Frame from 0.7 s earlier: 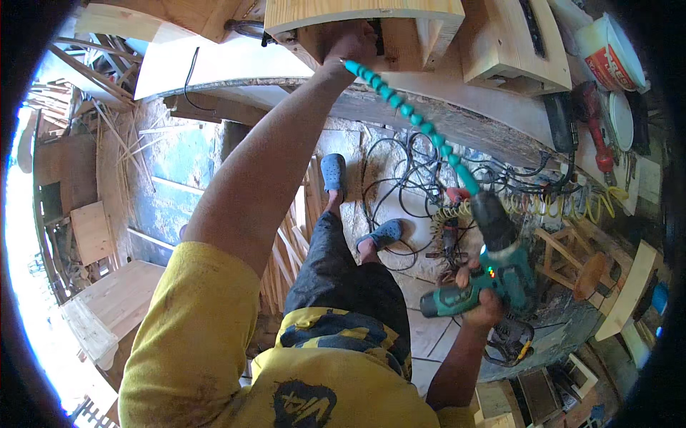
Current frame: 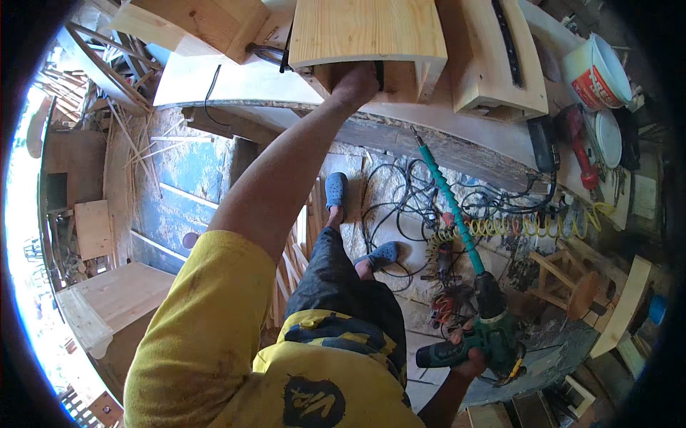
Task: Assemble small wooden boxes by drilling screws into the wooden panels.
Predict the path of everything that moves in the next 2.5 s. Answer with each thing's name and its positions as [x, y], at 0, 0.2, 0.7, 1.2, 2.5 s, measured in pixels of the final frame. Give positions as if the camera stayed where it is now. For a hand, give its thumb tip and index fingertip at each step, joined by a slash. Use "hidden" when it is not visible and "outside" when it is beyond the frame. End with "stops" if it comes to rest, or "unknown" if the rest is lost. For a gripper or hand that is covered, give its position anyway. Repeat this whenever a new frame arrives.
green cordless drill with flexible extension: [494, 334] [495, 332] [494, 331] [493, 330] [523, 340]
black metal drawer slide: [379, 73] [372, 69] [371, 68] [367, 67] [363, 89]
left hand: [375, 74]/[374, 65] [364, 69]/[363, 59] [366, 68]/[364, 63] [363, 73]/[358, 59] [363, 95]/[365, 98]
right hand: [474, 352]/[480, 319] [476, 351]/[484, 320] [475, 350]/[483, 319] [474, 348]/[483, 316] [506, 362]/[508, 331]

